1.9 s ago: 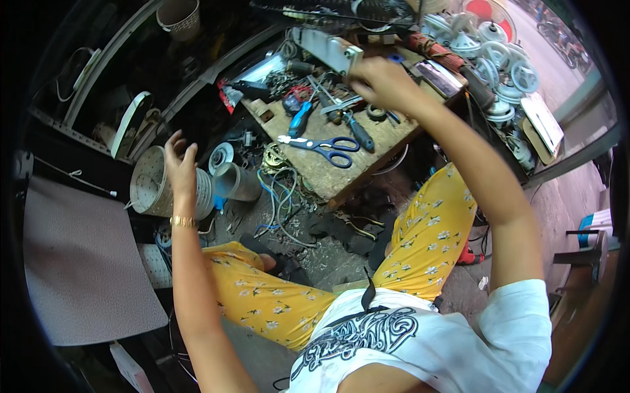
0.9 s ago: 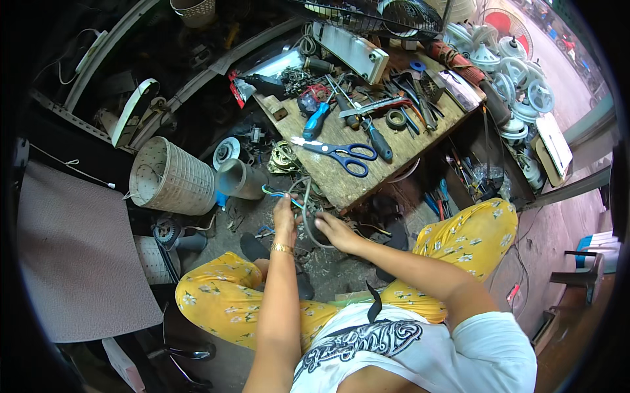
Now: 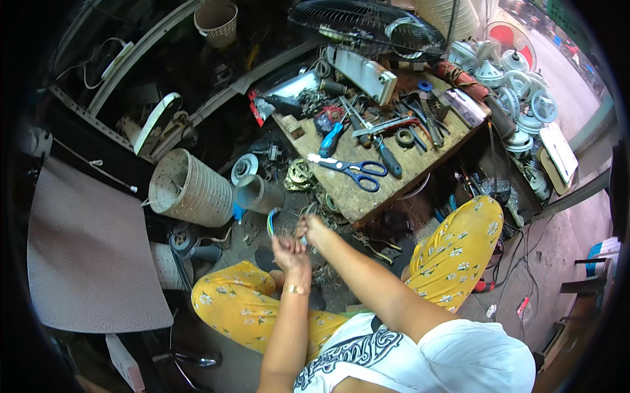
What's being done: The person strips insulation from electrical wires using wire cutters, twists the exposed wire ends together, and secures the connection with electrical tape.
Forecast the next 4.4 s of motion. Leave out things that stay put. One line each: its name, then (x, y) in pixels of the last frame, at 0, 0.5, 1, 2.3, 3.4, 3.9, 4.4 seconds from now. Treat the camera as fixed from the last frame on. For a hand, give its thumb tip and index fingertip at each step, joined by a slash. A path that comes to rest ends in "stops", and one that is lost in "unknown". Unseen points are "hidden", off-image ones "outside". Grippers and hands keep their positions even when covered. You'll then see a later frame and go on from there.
blue insulated wire: (272, 222) (270, 225) (284, 236) (318, 251) (325, 265) stops
green-yellow wire: (270, 224) (263, 224) (280, 234) (318, 249) (329, 273) stops
translucent plastic tub: (259, 195) (259, 195) (259, 195) (259, 195) (260, 193) (288, 131) (315, 107)
dark round object with red mesh: (330, 119) (330, 119) (330, 119) (330, 119) (330, 119) (345, 108) (361, 64)
left hand: (269, 236)/(284, 247) (247, 236)/(266, 250) (298, 246)/(271, 210) (288, 234)/(298, 235) (252, 203)/(255, 202) (278, 153)/(277, 146) (303, 121)/(308, 115)
right hand: (302, 214)/(300, 217) (327, 220)/(311, 226) (299, 213)/(297, 220) (320, 235)/(319, 238) (320, 165)/(318, 146) (351, 111)/(354, 99) (371, 77)/(378, 54)

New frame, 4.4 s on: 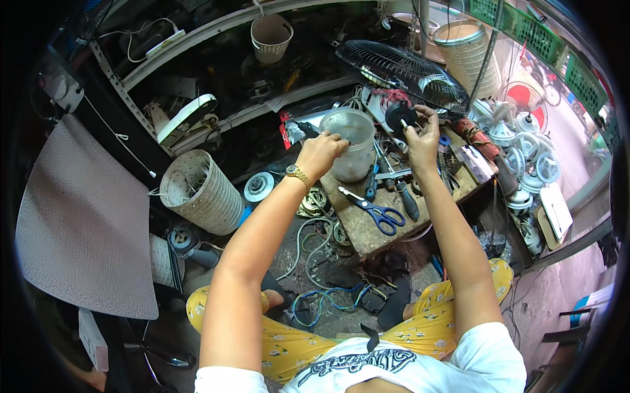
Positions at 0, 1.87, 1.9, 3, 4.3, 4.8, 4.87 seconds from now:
blue insulated wire: (320, 294) (347, 277) (346, 276) (308, 235) (384, 230) (515, 241) (522, 234)
green-yellow wire: (320, 303) (334, 285) (334, 284) (302, 193) (302, 212) (259, 247) (246, 245)
left hand: (335, 154)/(340, 150) (343, 269)/(348, 265) (349, 266)/(357, 268) (317, 205)/(323, 206) (254, 201)/(253, 209) (218, 223)/(215, 228) (221, 231)/(219, 236)
right hand: (405, 127)/(415, 108) (358, 262)/(361, 261) (362, 253)/(365, 252) (322, 241)/(310, 238) (429, 221)/(426, 227) (541, 216)/(540, 222) (548, 216)/(544, 221)

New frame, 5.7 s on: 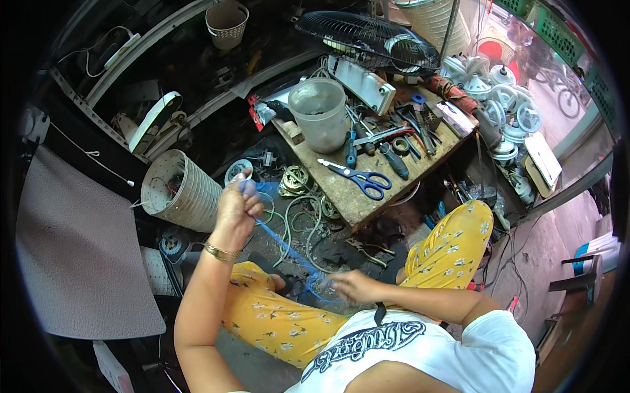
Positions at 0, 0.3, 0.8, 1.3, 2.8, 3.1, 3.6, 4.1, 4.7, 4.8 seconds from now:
blue insulated wire: (285, 246) (312, 218) (315, 216) (318, 210) (305, 200) (318, 203) (327, 202) (332, 203) (332, 209) (332, 209)
red-handled knife: hidden hidden hidden hidden (350, 202) (334, 203) (323, 215) (329, 214) (333, 209) (333, 207)
left hand: (243, 171)/(254, 170) (287, 187)/(295, 190) (310, 209)/(306, 207) (314, 222)/(319, 224) (301, 205)/(305, 206) (313, 212)/(312, 212) (318, 218)/(318, 211) (322, 224)/(322, 221) (322, 227)/(319, 228) (321, 227)/(318, 228)
right hand: (332, 284)/(321, 282) (331, 217)/(319, 200) (337, 202)/(340, 211) (330, 186)/(333, 179) (347, 194)/(344, 190) (330, 201)/(328, 199) (322, 215)/(320, 207) (329, 215)/(326, 208) (335, 208)/(332, 204) (335, 207)/(332, 202)

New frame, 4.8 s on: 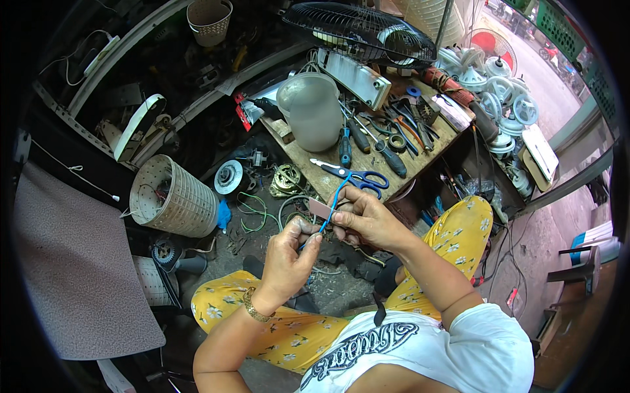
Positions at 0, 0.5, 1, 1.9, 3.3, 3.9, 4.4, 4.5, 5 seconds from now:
blue insulated wire: (329, 216) (329, 222) (326, 222) (328, 228) (323, 227) (315, 225) (322, 232) (324, 227) (322, 215)
red-handled knife: (330, 215) (340, 202) (330, 215) (331, 222) (358, 205) (362, 222) (341, 222) (346, 218) (348, 197)
left hand: (318, 236)/(315, 237) (318, 241)/(314, 243) (318, 230)/(318, 232) (321, 235)/(318, 238) (323, 231)/(324, 231) (314, 226)/(314, 220) (322, 230)/(323, 223) (325, 231)/(326, 226) (322, 224)/(326, 220)
right hand: (332, 215)/(328, 208) (346, 200)/(341, 193) (330, 217)/(326, 208) (331, 223)/(330, 216) (338, 213)/(336, 200) (340, 224)/(345, 197) (333, 224)/(333, 215) (328, 222)/(332, 214) (332, 179)/(335, 190)

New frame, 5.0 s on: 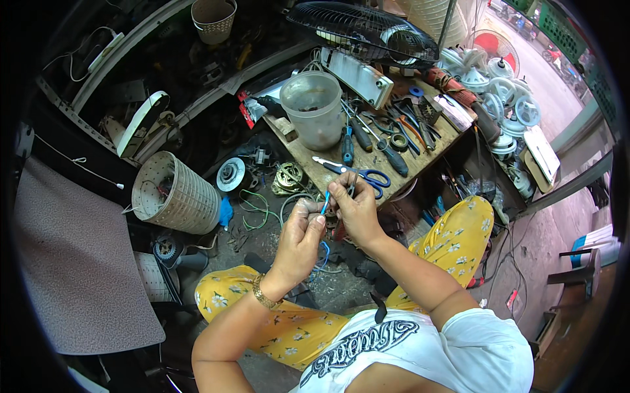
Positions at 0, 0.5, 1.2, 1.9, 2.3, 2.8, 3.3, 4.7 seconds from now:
blue insulated wire: (324, 211) (319, 217) (333, 231) (334, 235) (332, 232) (335, 232) (336, 231) (339, 226)
red-handled knife: (349, 195) (358, 222) (329, 231) (360, 194) (329, 234) (330, 231) (331, 229) (334, 226)
left hand: (323, 220)/(328, 216) (316, 221)/(317, 221) (329, 233)/(329, 232) (329, 239)/(329, 240) (330, 234)/(329, 234) stops
right hand: (334, 176)/(337, 188) (355, 212)/(353, 217) (332, 235)/(331, 227) (361, 196)/(357, 190) (333, 237)/(333, 227) (335, 234)/(334, 227) (336, 231)/(334, 224) (341, 228)/(338, 224)

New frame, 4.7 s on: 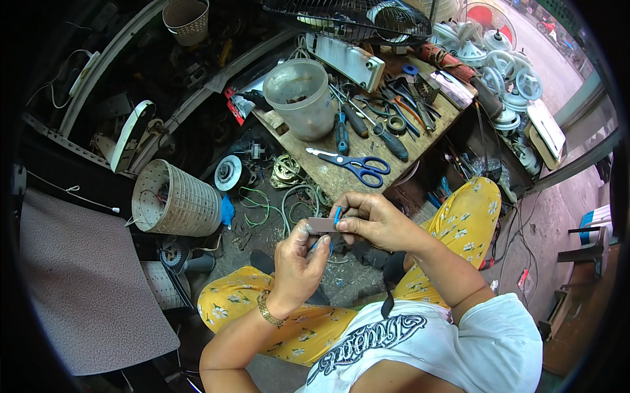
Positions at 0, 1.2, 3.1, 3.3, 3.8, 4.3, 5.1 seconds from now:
blue insulated wire: (335, 224) (325, 231) (335, 237) (334, 233) (330, 231) (330, 241) (334, 251)
red-handled knife: (330, 225) (320, 234) (331, 230) (334, 223) (369, 193) (348, 224) (345, 241)
left hand: (327, 237)/(324, 231) (325, 235)/(327, 235) (333, 242)/(338, 229) (331, 241)/(335, 233) (327, 236)/(329, 238) (322, 229)/(323, 231) (329, 243)/(331, 235)
right hand: (337, 227)/(334, 222) (329, 235)/(328, 222) (340, 230)/(333, 230) (343, 223)/(335, 224) (351, 209)/(345, 192) (346, 230)/(345, 197) (352, 247)/(348, 228)

